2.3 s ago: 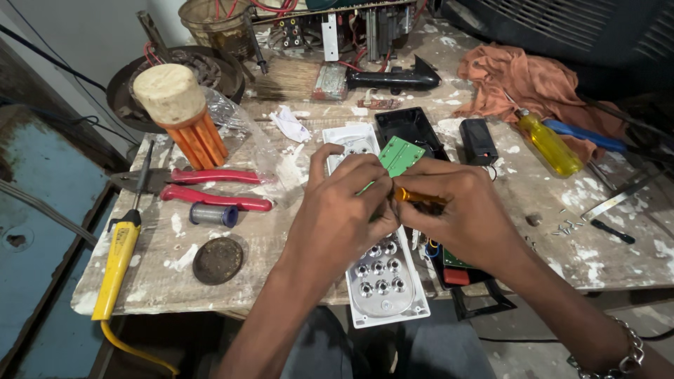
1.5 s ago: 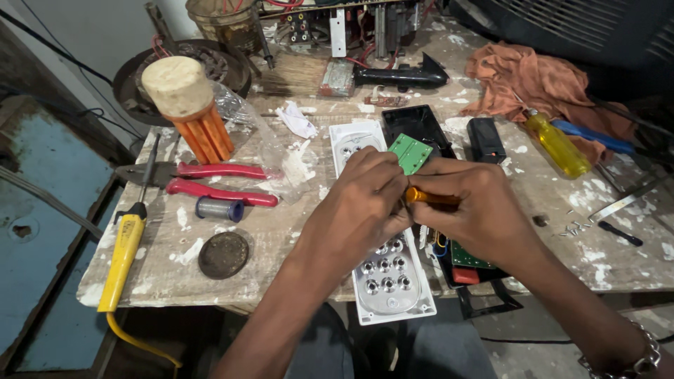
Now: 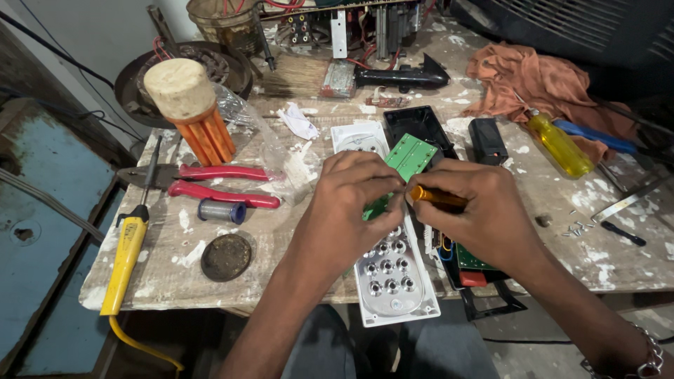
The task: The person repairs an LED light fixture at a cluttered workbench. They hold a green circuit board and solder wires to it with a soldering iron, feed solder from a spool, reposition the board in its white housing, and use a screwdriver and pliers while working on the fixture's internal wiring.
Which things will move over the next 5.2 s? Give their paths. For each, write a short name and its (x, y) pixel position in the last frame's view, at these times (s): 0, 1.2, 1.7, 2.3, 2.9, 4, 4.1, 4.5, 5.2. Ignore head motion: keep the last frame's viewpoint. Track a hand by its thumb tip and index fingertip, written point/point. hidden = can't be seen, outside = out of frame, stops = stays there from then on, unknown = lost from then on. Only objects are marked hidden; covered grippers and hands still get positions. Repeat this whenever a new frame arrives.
long green circuit board: (399, 168) (415, 182) (421, 180) (440, 198) (473, 204) (483, 211) (488, 213) (505, 261) (440, 247)
slim orange screwdriver: (436, 197) (451, 203) (454, 208) (472, 222) (506, 228) (516, 234) (521, 236) (541, 249) (475, 243)
left hand: (397, 203)/(402, 183) (412, 208)/(416, 198) (423, 219)/(423, 201) (440, 230)/(442, 214) (472, 234)/(476, 220) (483, 240)/(486, 230) (487, 240)/(492, 229) (514, 246)/(518, 240) (441, 270)/(416, 226)
right hand: (418, 205)/(411, 184) (432, 208)/(429, 195) (439, 217)/(429, 200) (456, 224)/(451, 209) (491, 234)/(481, 217) (502, 240)/(490, 225) (507, 243)/(496, 226) (532, 255)/(521, 240) (463, 248)/(455, 234)

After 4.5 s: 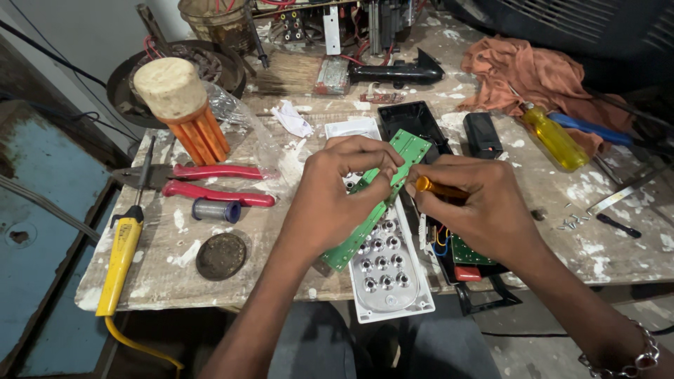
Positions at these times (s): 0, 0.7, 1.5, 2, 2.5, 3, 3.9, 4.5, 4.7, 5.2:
long green circuit board: (381, 202) (303, 190) (227, 147) (229, 148) (234, 146) (230, 149) (230, 146) (231, 146) (232, 145) (224, 132)
slim orange screwdriver: (439, 188) (345, 179) (268, 144) (267, 149) (262, 153) (258, 159) (256, 169) (271, 149) (282, 140) outside
left hand: (392, 179)/(400, 172) (302, 221)/(274, 161) (230, 201)/(210, 126) (232, 201)/(216, 134) (237, 201)/(220, 135) (231, 198)/(223, 138) (232, 200)/(217, 137) (235, 193)/(210, 139) (235, 192)/(208, 139) (207, 151)/(206, 116)
right hand: (426, 197)/(415, 178) (330, 188)/(320, 169) (269, 153)/(260, 136) (272, 161)/(257, 135) (271, 165)/(257, 137) (268, 168)/(260, 140) (276, 175)/(260, 147) (268, 164)/(251, 130) (272, 154)/(262, 123) outside/(353, 17)

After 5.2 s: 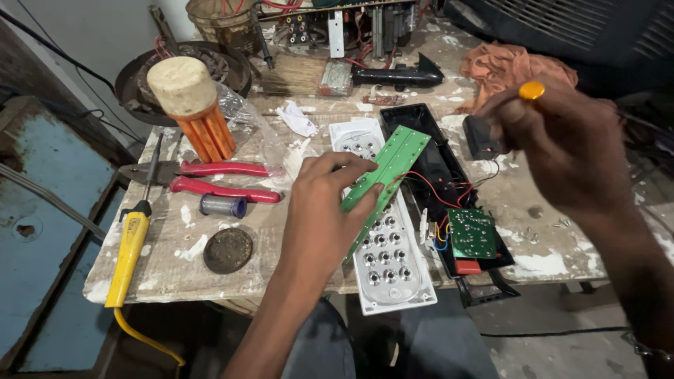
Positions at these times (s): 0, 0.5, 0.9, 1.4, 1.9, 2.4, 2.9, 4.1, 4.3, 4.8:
long green circuit board: (385, 179) (388, 158) (385, 158) (375, 176) (396, 163) (402, 159) (401, 155) (397, 169) stops
slim orange screwdriver: (521, 102) (493, 139) (467, 157) (473, 162) (473, 146) (452, 170) (450, 170) (417, 189) (404, 192) (434, 186)
left hand: (374, 191)/(372, 168) (377, 183)/(378, 170) (373, 182)/(375, 171) (375, 214)/(351, 153) (383, 214)/(372, 160) (386, 216)/(375, 161) (377, 219)/(372, 160) (385, 211)/(366, 160) (386, 212)/(371, 160) (386, 215)/(369, 166)
right hand: (498, 109)/(483, 120) (478, 157)/(492, 149) (473, 168)/(475, 150) (481, 174)/(482, 157) (501, 137)/(515, 101) (479, 179)/(478, 155) (472, 178)/(472, 156) (442, 212)/(423, 182) (461, 218)/(414, 190) (425, 202)/(414, 186)

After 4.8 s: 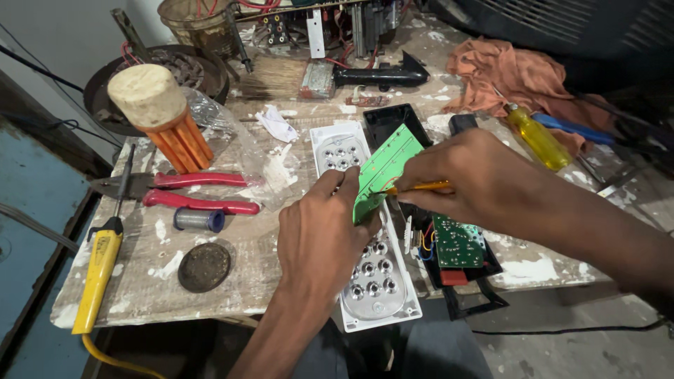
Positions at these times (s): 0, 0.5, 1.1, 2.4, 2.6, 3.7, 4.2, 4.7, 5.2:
long green circuit board: (383, 172) (382, 171) (377, 168) (369, 165) (376, 162) (378, 161) (378, 160) (373, 165) (379, 160)
slim orange screwdriver: (419, 187) (388, 192) (413, 184) (380, 179) (380, 179) (378, 183) (376, 182) (381, 180) (385, 178)
left hand: (373, 217)/(355, 169) (368, 219)/(352, 170) (369, 212)/(352, 166) (366, 209)/(356, 164) stops
right hand: (411, 203)/(400, 187) (409, 209)/(413, 197) (404, 195)/(406, 184) (405, 183)/(388, 172) (411, 193)/(389, 186) (418, 188)/(398, 182) (412, 190)/(384, 180) (387, 185)/(379, 169) (389, 174)/(414, 176)

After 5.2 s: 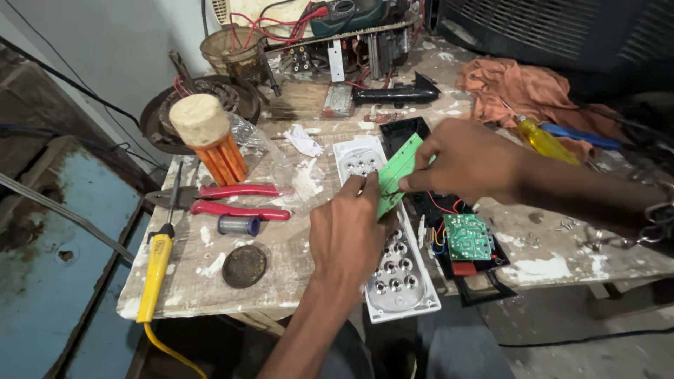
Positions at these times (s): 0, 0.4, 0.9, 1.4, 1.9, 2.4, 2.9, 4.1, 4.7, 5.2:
long green circuit board: (395, 174) (404, 183) (392, 192) (387, 194) (381, 195) (376, 196) (376, 192) (382, 191) (382, 171) (382, 166)
slim orange screwdriver: (401, 191) (480, 149) (501, 190) (495, 190) (504, 185) (526, 185) stops
left hand: (388, 217)/(374, 174) (396, 225)/(376, 180) (392, 225)/(366, 186) (386, 232)/(361, 194) (378, 232)/(353, 193) (376, 225)/(353, 193) (379, 220)/(351, 188) (384, 223)/(357, 191) (391, 210)/(376, 174) (402, 220)/(393, 199)
right hand: (405, 187)/(430, 188) (460, 171)/(469, 164) (524, 198)/(508, 186) (513, 201)/(504, 187) (465, 209)/(462, 191) (445, 214)/(443, 195) (420, 213)/(410, 198) (412, 196)/(410, 182) (419, 204)/(410, 199) (416, 201)/(406, 200)

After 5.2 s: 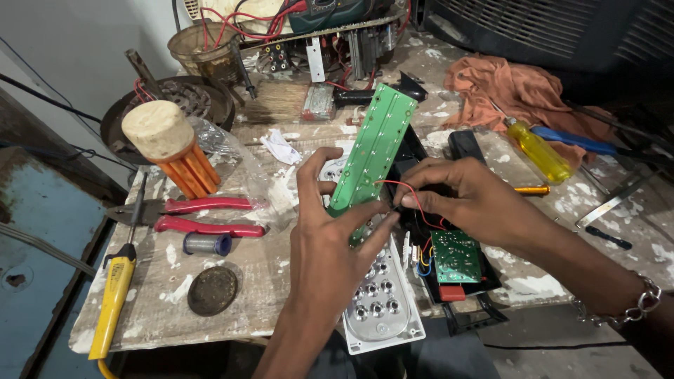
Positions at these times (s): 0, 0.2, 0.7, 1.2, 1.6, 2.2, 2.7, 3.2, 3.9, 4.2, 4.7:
long green circuit board: (369, 166) (368, 167) (368, 176) (372, 180) (377, 180) (382, 176) (378, 177) (383, 169) (381, 179) stops
left hand: (391, 223)/(381, 201) (386, 219)/(378, 200) (377, 226)/(375, 204) (384, 228)/(352, 165) (381, 226)/(356, 167) (381, 235)/(361, 171) (371, 208)/(355, 165) (370, 198)/(364, 181) (372, 193)/(374, 191) (368, 192)/(375, 191) (367, 192)/(375, 196)
right hand: (406, 202)/(395, 202) (414, 191)/(406, 177) (392, 229)/(387, 210) (394, 210)/(388, 191) (395, 206)/(391, 187) (390, 207)/(391, 193) (392, 217)/(390, 201) (394, 200)/(391, 186) stops

